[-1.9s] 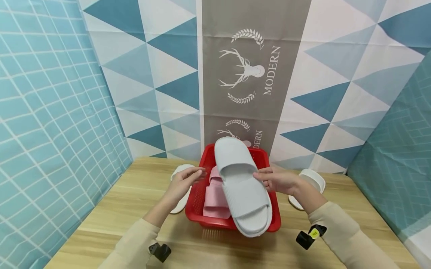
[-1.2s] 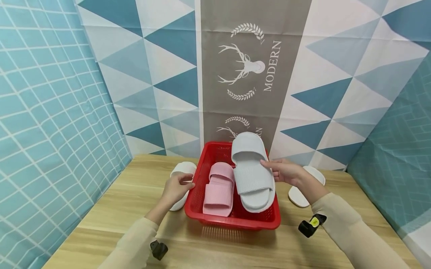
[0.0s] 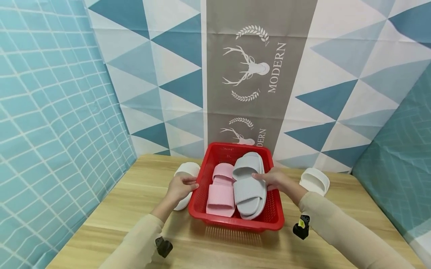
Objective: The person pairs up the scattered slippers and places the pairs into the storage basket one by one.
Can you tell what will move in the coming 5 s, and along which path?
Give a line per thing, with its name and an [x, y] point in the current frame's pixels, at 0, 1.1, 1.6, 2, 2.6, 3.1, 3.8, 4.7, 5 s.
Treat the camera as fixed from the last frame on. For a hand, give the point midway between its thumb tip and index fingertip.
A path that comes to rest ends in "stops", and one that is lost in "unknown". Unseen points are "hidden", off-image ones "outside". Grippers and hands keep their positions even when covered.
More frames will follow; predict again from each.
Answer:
left hand: [192, 184] [192, 185] [193, 185] [193, 185] [193, 185] [182, 178] [182, 172] [180, 177] [180, 179]
right hand: [254, 178] [253, 179] [254, 183] [256, 184] [263, 180] [282, 178] [314, 176] stops

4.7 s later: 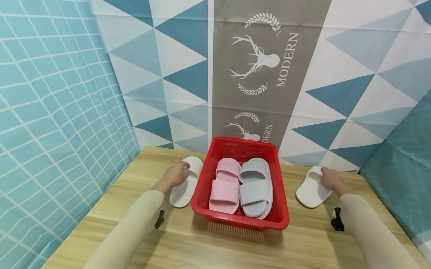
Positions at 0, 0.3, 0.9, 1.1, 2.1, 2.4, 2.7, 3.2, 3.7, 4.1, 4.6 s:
white slipper: [187, 182] [186, 184] [186, 186] [185, 187] [183, 191] [179, 196] [176, 201] [174, 204] [170, 201] [164, 202] [162, 204]
white slipper: [315, 188] [314, 190] [313, 201] [313, 204] [308, 215] [308, 216] [308, 217] [308, 217] [312, 223] [320, 228] [329, 229]
left hand: [183, 172] [183, 174] [186, 173] [189, 171] [186, 175] [177, 179] [167, 184] [162, 186] [152, 189] [146, 194] [142, 197]
right hand: [321, 174] [319, 176] [313, 185] [311, 187] [307, 198] [309, 198] [310, 198] [310, 199] [315, 207] [329, 214] [343, 218]

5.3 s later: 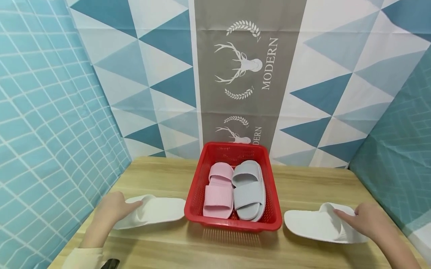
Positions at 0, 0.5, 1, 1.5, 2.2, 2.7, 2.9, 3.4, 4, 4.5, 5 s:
white slipper: [148, 211] [145, 206] [143, 202] [146, 200] [153, 198] [160, 198] [163, 197] [166, 195] [174, 189] [176, 188] [180, 187]
white slipper: [327, 225] [331, 224] [338, 221] [331, 217] [313, 211] [304, 204] [301, 202] [298, 201] [297, 200] [294, 199] [290, 198]
left hand: [126, 207] [120, 206] [115, 202] [115, 202] [125, 198] [133, 198] [136, 197] [140, 195] [149, 186] [152, 185] [156, 184]
right hand: [348, 219] [354, 219] [365, 216] [359, 214] [339, 208] [329, 201] [325, 199] [320, 200] [316, 198] [316, 198] [312, 197]

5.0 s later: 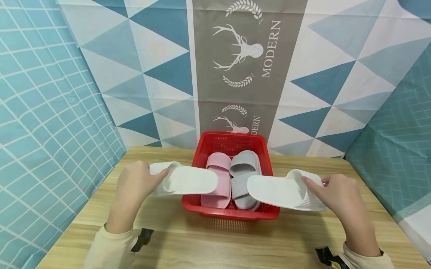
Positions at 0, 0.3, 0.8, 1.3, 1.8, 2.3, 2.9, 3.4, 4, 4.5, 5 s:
white slipper: [177, 179] [180, 179] [181, 179] [186, 179] [189, 179] [191, 179] [190, 180] [192, 182] [191, 185] [195, 181] [200, 180]
white slipper: [290, 191] [286, 190] [281, 189] [277, 188] [274, 187] [271, 186] [270, 184] [269, 186] [261, 185] [260, 182] [258, 180]
left hand: [152, 176] [154, 176] [156, 177] [160, 176] [165, 176] [167, 176] [167, 177] [168, 179] [168, 181] [171, 179] [178, 178]
right hand: [313, 189] [308, 189] [302, 188] [300, 186] [297, 183] [293, 182] [290, 181] [289, 182] [279, 183] [276, 180] [274, 176]

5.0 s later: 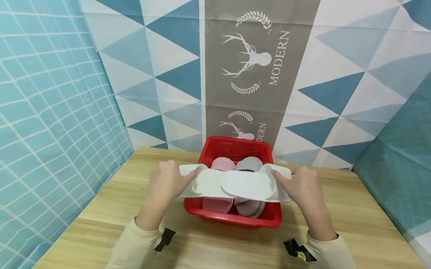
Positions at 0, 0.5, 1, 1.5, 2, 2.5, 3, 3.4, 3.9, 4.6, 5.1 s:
white slipper: [261, 185] [255, 181] [255, 181] [252, 181] [249, 181] [244, 183] [242, 184] [238, 186] [235, 186] stops
left hand: [182, 178] [180, 177] [182, 175] [180, 174] [181, 176] [184, 178] [190, 181] [194, 181] [198, 182] [201, 184] [202, 184]
right hand: [278, 181] [272, 176] [272, 177] [270, 174] [267, 174] [262, 174] [258, 178] [256, 180] [253, 179] [249, 179] [244, 180]

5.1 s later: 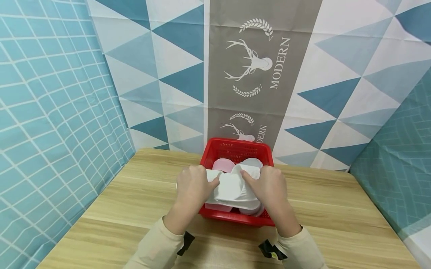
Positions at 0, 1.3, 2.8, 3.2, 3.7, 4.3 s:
white slipper: [213, 187] [215, 183] [212, 182] [213, 180] [217, 166] [220, 157]
white slipper: [236, 186] [235, 185] [236, 192] [235, 195] [238, 185] [236, 181]
left hand: [207, 183] [209, 185] [202, 179] [204, 176] [197, 164] [218, 173]
right hand: [246, 179] [239, 181] [244, 185] [240, 190] [246, 185] [246, 179]

